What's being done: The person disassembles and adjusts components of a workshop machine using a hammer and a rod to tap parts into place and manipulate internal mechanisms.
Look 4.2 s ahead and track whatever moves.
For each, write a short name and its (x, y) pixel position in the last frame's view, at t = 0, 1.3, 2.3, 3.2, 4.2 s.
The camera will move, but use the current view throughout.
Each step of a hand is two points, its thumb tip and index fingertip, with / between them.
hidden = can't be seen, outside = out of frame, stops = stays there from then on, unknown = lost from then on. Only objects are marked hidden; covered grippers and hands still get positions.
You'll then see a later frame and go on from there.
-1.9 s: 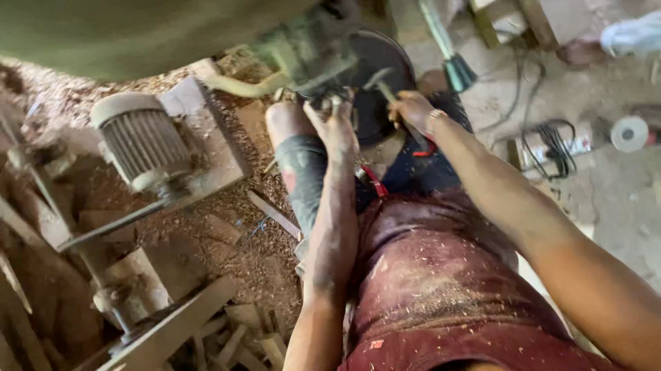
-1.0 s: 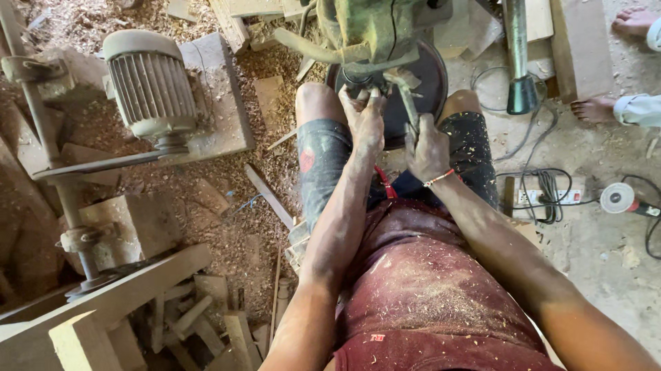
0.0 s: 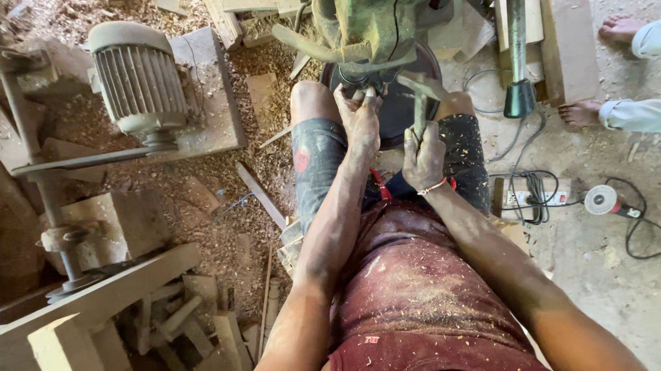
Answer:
metal hammer: (419, 109) (416, 104) (401, 101) (406, 114) hidden
small dark metal rod (chuck key): (375, 89) (373, 89) (373, 88) (375, 90) (358, 87)
left hand: (373, 89)/(353, 78) (369, 88)/(350, 79) (369, 86)/(349, 79) (371, 88)/(351, 80) (350, 103)/(335, 87)
right hand: (409, 131)/(415, 132) (402, 127)/(412, 128) (398, 126)/(406, 121) (400, 123)/(399, 133) (354, 97)/(359, 85)

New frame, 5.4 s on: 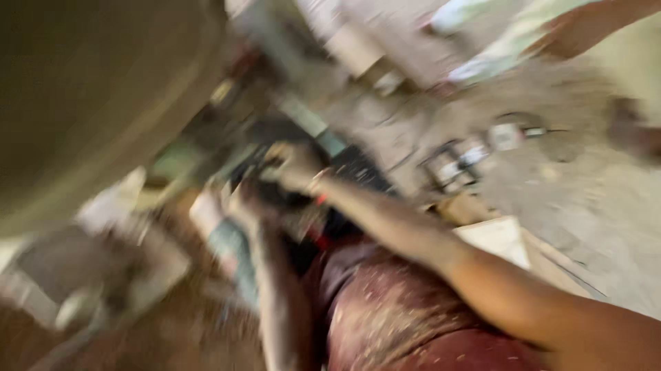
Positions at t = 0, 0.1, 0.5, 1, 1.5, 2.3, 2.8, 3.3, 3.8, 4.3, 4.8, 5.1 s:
left hand: (240, 182)/(241, 169) (251, 180)/(247, 172) (252, 177)/(245, 165) (258, 172)/(248, 158) (263, 171)/(248, 162) (264, 163)/(250, 160) (269, 162)/(251, 158) (266, 159)/(252, 158) stops
right hand: (263, 173)/(264, 160) (269, 170)/(270, 160) (271, 164)/(279, 162) (268, 160)/(270, 157) (268, 162)/(269, 157) (267, 167)/(261, 162) (262, 168)/(268, 161) (264, 166)/(261, 160) (264, 164)/(262, 156) (265, 158)/(266, 152) (257, 156)/(254, 150) (260, 157)/(257, 148)

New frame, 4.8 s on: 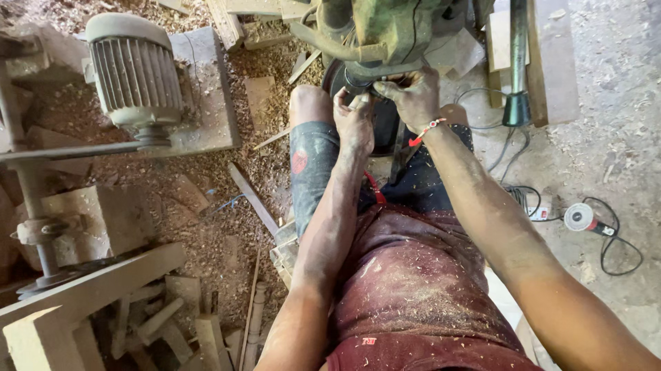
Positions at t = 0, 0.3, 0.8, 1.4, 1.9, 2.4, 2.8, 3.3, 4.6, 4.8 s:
left hand: (368, 97)/(350, 86) (367, 94)/(350, 84) (366, 94)/(349, 84) (367, 95)/(350, 84) (371, 97)/(350, 84) (373, 97)/(350, 86) (373, 94)/(352, 84) (371, 95)/(352, 84) (358, 102)/(335, 92) (347, 101)/(329, 89)
right hand: (377, 84)/(379, 76) (379, 86)/(380, 76) (382, 90)/(385, 88) (381, 91)/(384, 89) (382, 90)/(384, 87) (382, 91)/(386, 89) (381, 92)/(384, 89) (385, 94)/(385, 90) (385, 110)/(383, 112) (375, 125)/(373, 129)

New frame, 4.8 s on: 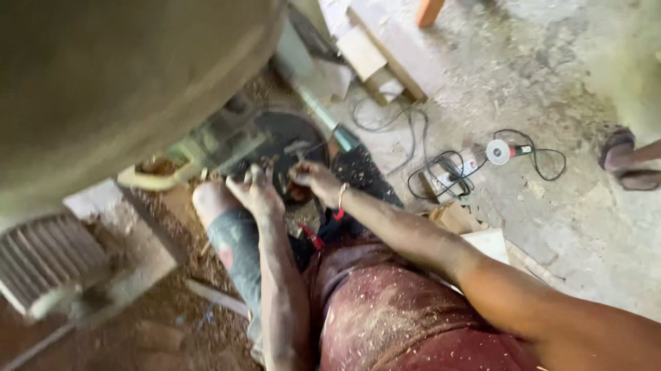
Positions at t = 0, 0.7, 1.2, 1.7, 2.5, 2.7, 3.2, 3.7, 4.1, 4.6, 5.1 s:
metal hammer: hidden (300, 180) (336, 188) (336, 223) (322, 193) (319, 194) (324, 172) (314, 156) (310, 153) stops
small dark metal rod (chuck key): hidden (262, 170) (258, 168) (258, 172) (265, 174) (268, 174) (276, 161) (280, 155) (280, 153) stops
left hand: (257, 165)/(237, 162) (253, 170)/(233, 165) (250, 170)/(230, 165) (250, 176)/(228, 167) (255, 174)/(236, 167) (260, 173)/(241, 165) (267, 162)/(248, 161) (276, 156)/(257, 155) (274, 154)/(256, 152) stops
right hand: (293, 172)/(293, 176) (297, 197)/(303, 188) (332, 201)/(330, 202) (351, 245)/(349, 233) (350, 205)/(347, 205) (346, 202)/(347, 202) (344, 177)/(349, 173) (334, 161)/(341, 160) (333, 165)/(338, 165) (327, 171)/(333, 177) (327, 170)/(333, 180)

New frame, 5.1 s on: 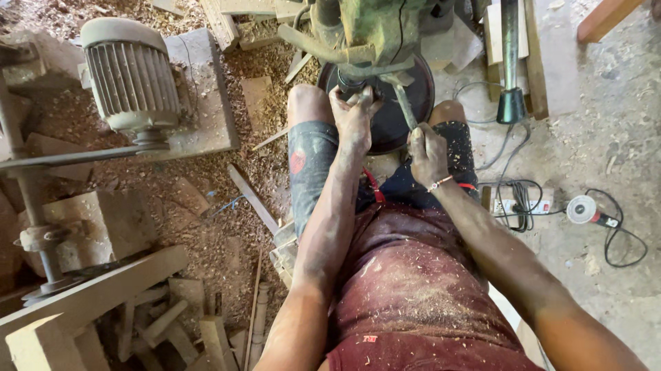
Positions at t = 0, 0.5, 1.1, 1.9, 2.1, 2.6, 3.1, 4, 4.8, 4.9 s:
metal hammer: (404, 105) (404, 106) (412, 102) (403, 107) (414, 106) (406, 102) (396, 159) (373, 128) (373, 133) (372, 134)
small dark metal rod (chuck key): (373, 93) (374, 94) (370, 95) (370, 97) (368, 98) (362, 100) (352, 103) (343, 101) stops
left hand: (369, 91)/(349, 83) (369, 91)/(349, 84) (367, 91)/(346, 85) (367, 92)/(347, 87) (365, 93)/(344, 87) (357, 92)/(341, 86) (346, 94)/(330, 84) (339, 101)/(326, 83) (340, 99)/(330, 81) (340, 97)/(331, 81)
right hand: (416, 132)/(412, 144) (414, 133)/(406, 147) (414, 130)/(403, 146) (413, 135)/(401, 152) (403, 136)/(395, 156) (412, 130)/(396, 149) (402, 189)/(395, 202) (364, 163)/(380, 137) stops

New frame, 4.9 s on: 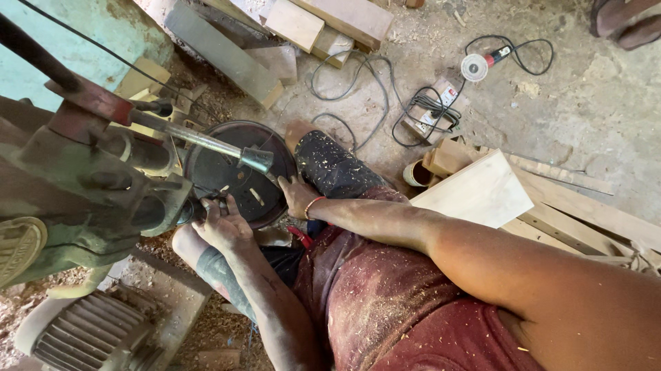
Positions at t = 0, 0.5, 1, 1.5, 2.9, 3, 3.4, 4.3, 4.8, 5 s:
small dark metal rod (chuck key): (221, 198) (222, 199) (222, 199) (221, 200) (229, 178) (229, 176) (228, 163) stops
left hand: (211, 202)/(195, 199) (211, 201)/(197, 202) (207, 201)/(196, 202) (209, 201)/(196, 200) (213, 193)/(199, 194) (214, 188)/(202, 191) (223, 184)/(209, 181) (224, 182)/(212, 179) (232, 181)/(211, 178) (230, 183)/(210, 180)
right hand: (295, 206)/(282, 175) (295, 204)/(281, 174) (295, 206)/(281, 175) (295, 205)/(281, 176) (221, 194)/(220, 188) (223, 185)/(222, 181) (227, 171)/(222, 161) stops

